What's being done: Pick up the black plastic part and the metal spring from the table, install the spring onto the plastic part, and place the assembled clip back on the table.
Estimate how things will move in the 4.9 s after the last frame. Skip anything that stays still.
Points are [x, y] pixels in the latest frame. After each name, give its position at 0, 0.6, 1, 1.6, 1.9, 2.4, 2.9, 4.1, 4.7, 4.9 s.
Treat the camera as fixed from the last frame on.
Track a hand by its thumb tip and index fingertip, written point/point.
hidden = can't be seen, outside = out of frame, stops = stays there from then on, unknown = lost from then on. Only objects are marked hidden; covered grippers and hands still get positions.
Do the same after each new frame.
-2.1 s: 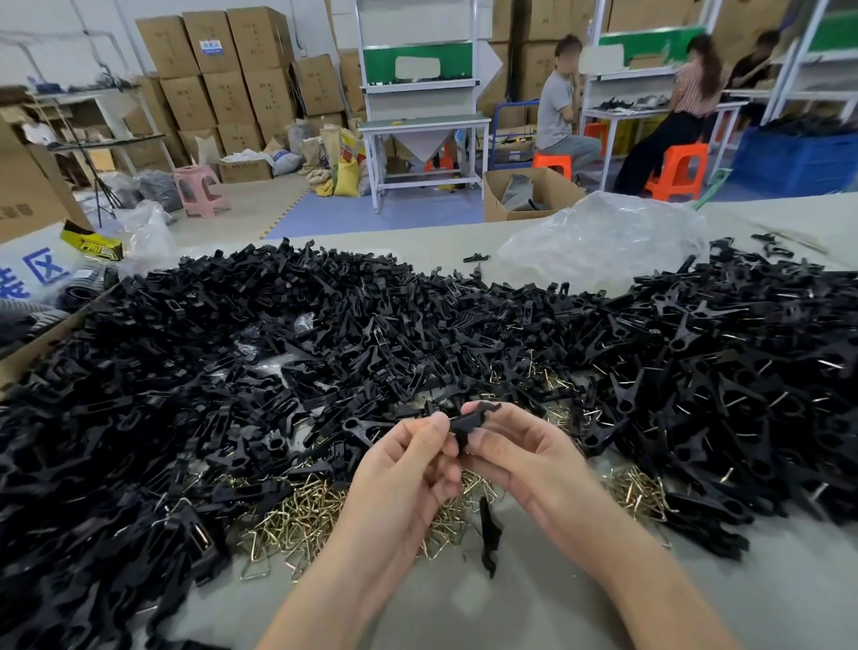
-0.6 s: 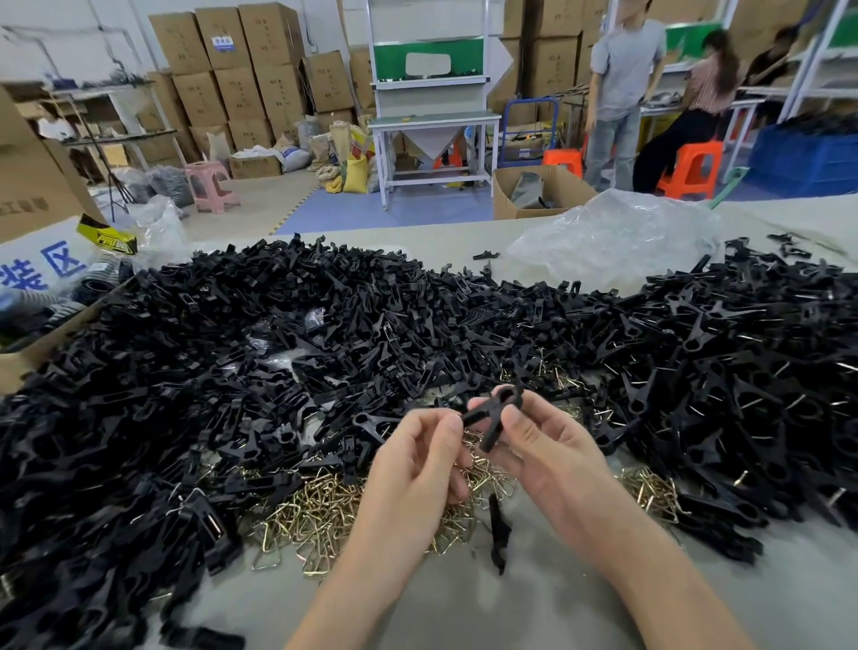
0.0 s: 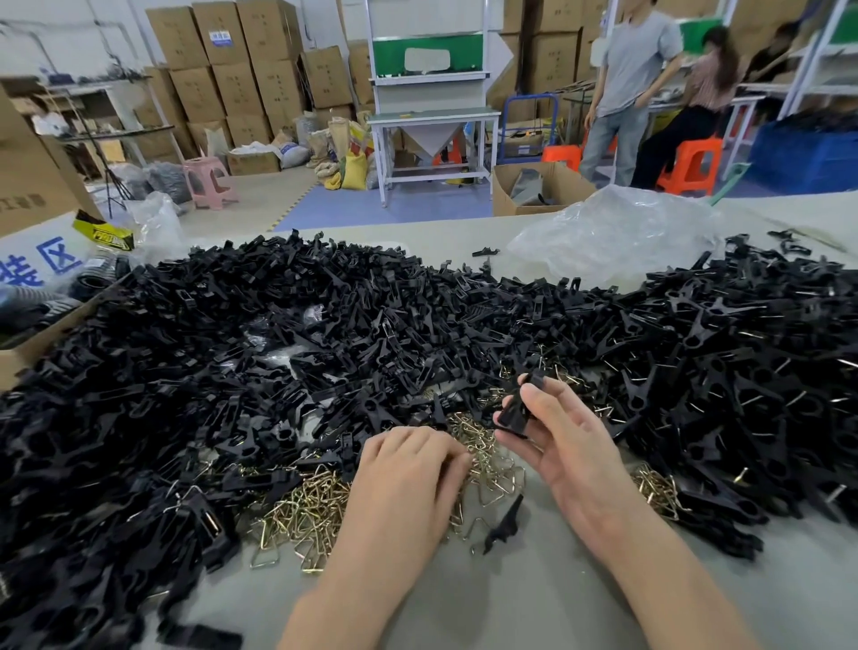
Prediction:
black plastic clip: [517, 409] [506, 404] [502, 407] [499, 408] [493, 404] [483, 413] [474, 424] [441, 448] [432, 444] [441, 433]
brass wire spring: hidden hidden hidden hidden [450, 415] [458, 420] [462, 429] hidden hidden hidden
left hand: [470, 456]/[467, 464] [436, 436]/[461, 412] [397, 478]/[448, 434] [429, 436]/[452, 422] [438, 417]/[445, 409] [451, 425]/[460, 427] [463, 424]/[452, 400] [457, 426]/[486, 430] [458, 409]/[464, 413] [474, 415]/[476, 404]
right hand: [525, 394]/[516, 384] [517, 399]/[509, 381] [512, 403]/[503, 384] [508, 412]/[501, 386] [504, 416]/[497, 384] [495, 422]/[485, 390] [488, 428]/[475, 402] [468, 449]/[447, 426] [443, 483]/[422, 442] [453, 446]/[439, 433]

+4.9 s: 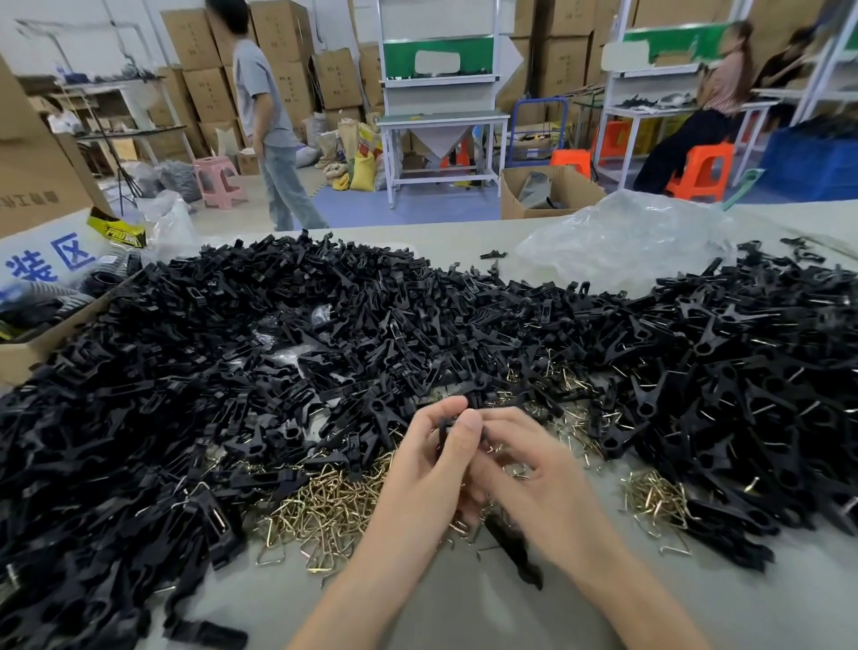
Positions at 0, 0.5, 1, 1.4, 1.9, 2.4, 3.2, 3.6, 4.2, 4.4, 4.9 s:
black plastic clip half: hidden hidden [353, 387] [341, 372] [478, 415] [511, 410] [506, 402] [496, 408] [484, 418] [486, 419] [499, 409]
black plastic clip half: hidden hidden hidden hidden [463, 427] [424, 435] [460, 415] [450, 409] [465, 418] [467, 418] [491, 406]
left hand: [482, 417]/[484, 406] [356, 408]/[346, 376] [366, 384]/[347, 376] [354, 393]/[341, 379] [477, 434]/[477, 398] [451, 421]/[462, 408] [477, 439]/[473, 392] [462, 423]/[472, 396] [473, 431]/[479, 414] [467, 427]/[480, 410] [452, 421]/[463, 420]
right hand: [460, 448]/[447, 434] [543, 397]/[525, 382] [517, 418]/[496, 404] [515, 418]/[495, 403] [482, 432]/[465, 395] [514, 410]/[498, 388] [496, 424]/[489, 383] [489, 430]/[480, 388] [475, 439]/[466, 396] [471, 442]/[466, 397] [483, 437]/[483, 397]

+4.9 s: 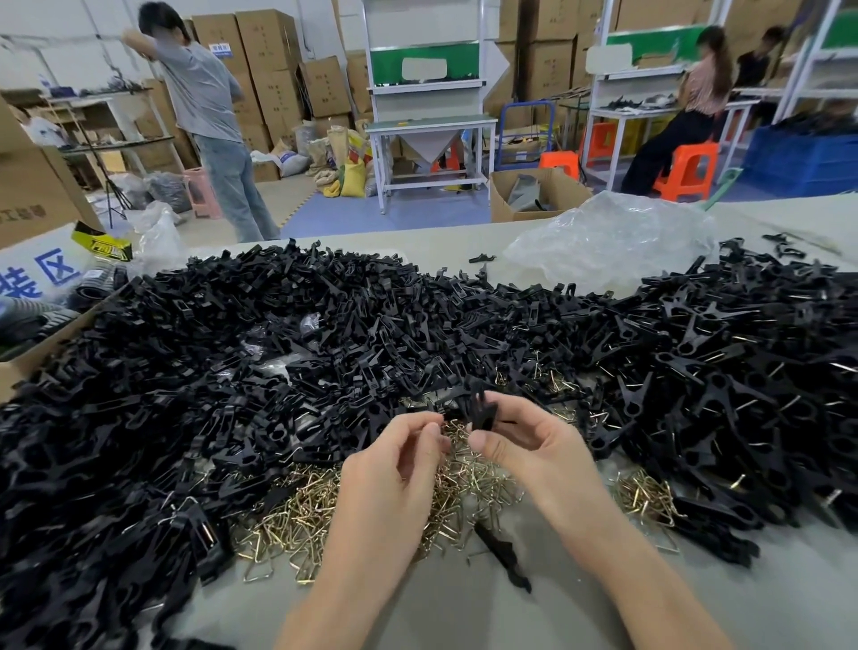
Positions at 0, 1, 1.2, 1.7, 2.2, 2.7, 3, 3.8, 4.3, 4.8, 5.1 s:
black plastic clip half: [484, 414] [495, 407] [481, 416] [466, 430] [492, 412] [498, 411] [503, 407] [467, 435] [464, 451] stops
black plastic clip half: [476, 411] [489, 406] [476, 413] [457, 426] [482, 410] [486, 408] [491, 404] [458, 426] [456, 439] stops
brass wire spring: hidden [434, 435] [435, 439] [440, 446] [449, 429] [453, 429] [422, 440] [444, 445] [441, 452] [445, 453] [457, 455]
left hand: [438, 428]/[449, 427] [423, 434]/[423, 445] [432, 447]/[432, 455] [434, 449]/[434, 450] [462, 459]/[461, 445] [463, 455]/[463, 405] [433, 445]/[427, 381] [429, 434]/[437, 400] [442, 447]/[439, 403] [449, 437]/[449, 401] [457, 451]/[461, 409]
right hand: [468, 443]/[468, 402] [480, 427]/[487, 390] [466, 440]/[471, 403] [447, 453]/[447, 410] [480, 432]/[467, 414] [487, 429]/[466, 413] [493, 428]/[475, 408] [464, 461]/[456, 414] [461, 469]/[441, 431] [458, 467]/[444, 423] [462, 461]/[450, 413]

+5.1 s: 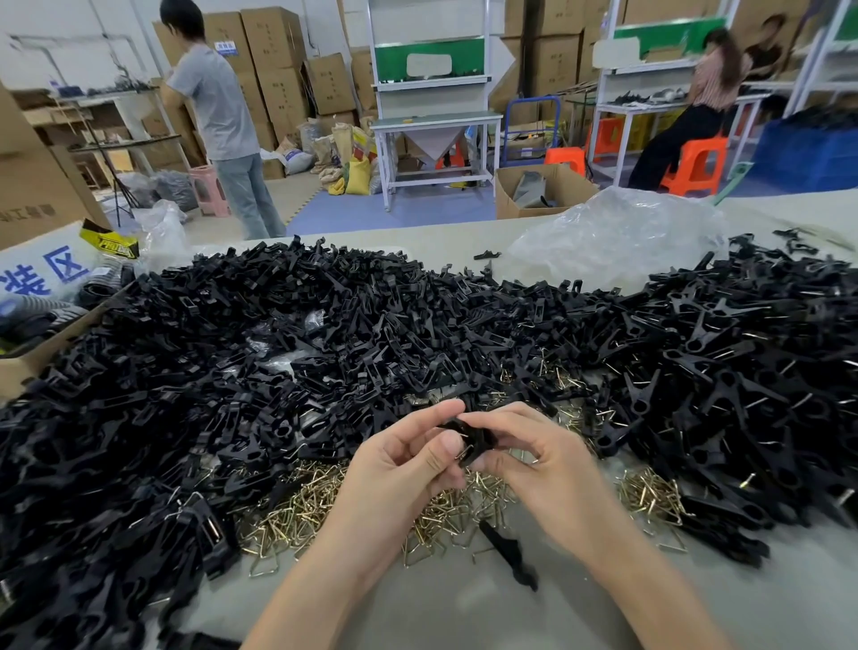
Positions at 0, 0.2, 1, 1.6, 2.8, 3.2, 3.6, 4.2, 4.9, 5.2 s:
black plastic clip half: [473, 442] [470, 449] [445, 457] [439, 449] [434, 462] [428, 455] [430, 455] [461, 439] hidden hidden
left hand: [462, 447]/[467, 406] [476, 440]/[477, 418] [485, 452]/[486, 457] [469, 439]/[471, 468] [468, 467]/[484, 460] [467, 441]/[457, 476] [463, 438]/[475, 466] [479, 437]/[487, 426] [319, 398]/[314, 365] [325, 417]/[332, 401]
right hand: [467, 458]/[455, 410] [468, 457]/[454, 417] [465, 464]/[434, 448] [464, 485]/[431, 427] [442, 508]/[422, 447] [488, 468]/[452, 402] [470, 489]/[431, 417] [449, 477]/[449, 428] [528, 415]/[507, 399] [524, 414]/[503, 397]

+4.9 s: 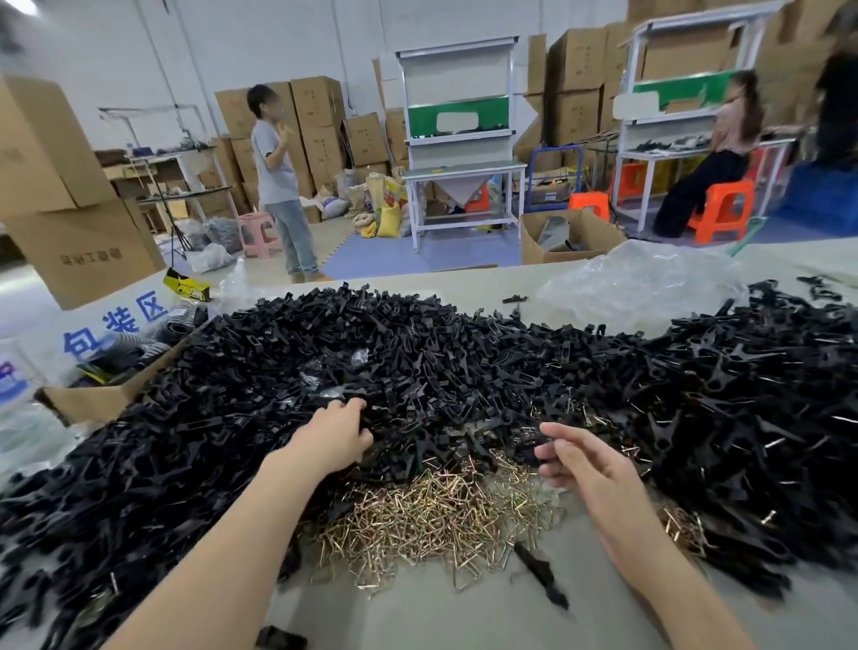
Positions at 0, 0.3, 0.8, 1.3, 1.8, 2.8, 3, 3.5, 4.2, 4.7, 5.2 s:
black plastic clip half: hidden hidden hidden hidden hidden [488, 432] [465, 450] [487, 440] [495, 438] stops
left hand: [366, 427]/[361, 398] [372, 445]/[378, 431] [364, 405]/[378, 412] [335, 373]/[330, 369] [369, 435]/[389, 410] [486, 451]/[493, 398] [477, 451]/[474, 399] [495, 437]/[496, 428] [494, 443]/[491, 410] stops
right hand: [557, 447]/[538, 432] [553, 446]/[534, 429] [551, 447]/[532, 433] [549, 450]/[529, 435] [547, 453]/[527, 438] [525, 449]/[504, 442] [522, 451]/[508, 441] [521, 451]/[502, 443] [524, 449]/[507, 433] [518, 449]/[503, 430] [519, 463]/[504, 451]

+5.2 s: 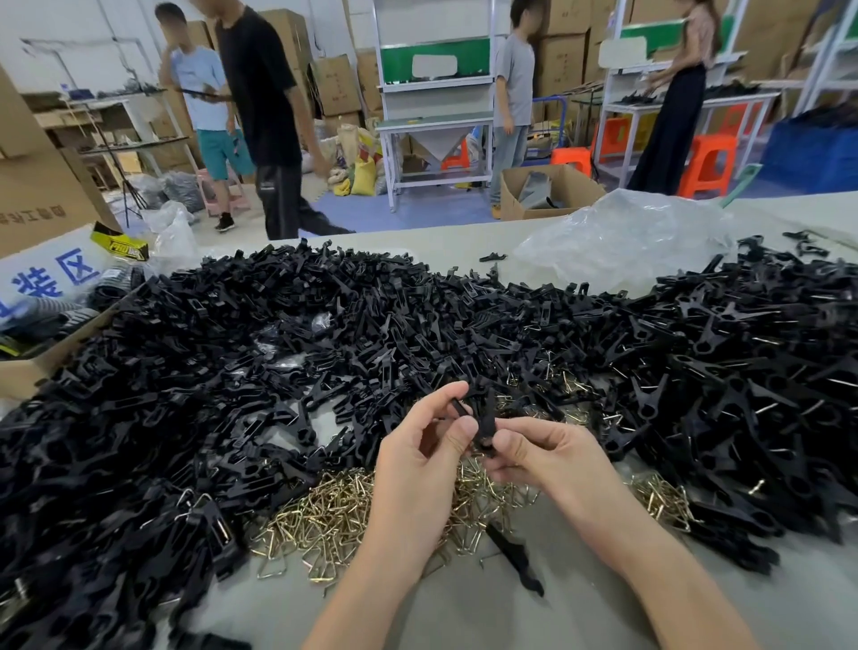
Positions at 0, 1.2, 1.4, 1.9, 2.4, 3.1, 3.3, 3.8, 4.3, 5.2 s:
black plastic clip half: [487, 418] [513, 402] [509, 399] [490, 407] [489, 405] [482, 430] [482, 430] [485, 431] [485, 430] [476, 466]
black plastic clip half: [468, 414] [505, 398] [501, 395] [480, 403] [477, 402] [477, 417] [478, 417] [479, 419] [479, 418] [472, 459]
brass wire spring: hidden hidden hidden [474, 430] [472, 425] [454, 410] [454, 411] [460, 419] [461, 417] hidden
left hand: [470, 419]/[470, 383] [484, 461]/[476, 453] [466, 428]/[471, 437] [466, 424]/[479, 431] [456, 419]/[469, 391] [435, 404]/[449, 404] [437, 404]/[450, 411] [450, 418]/[458, 424] [448, 412]/[456, 420] [485, 455]/[502, 443]
right hand: [495, 439]/[479, 425] [513, 415]/[509, 391] [512, 413]/[509, 388] [500, 425]/[484, 401] [502, 427]/[482, 411] [477, 445]/[479, 408] [474, 444]/[482, 412] [474, 447]/[481, 414] [475, 445]/[481, 417] [472, 467]/[454, 436]

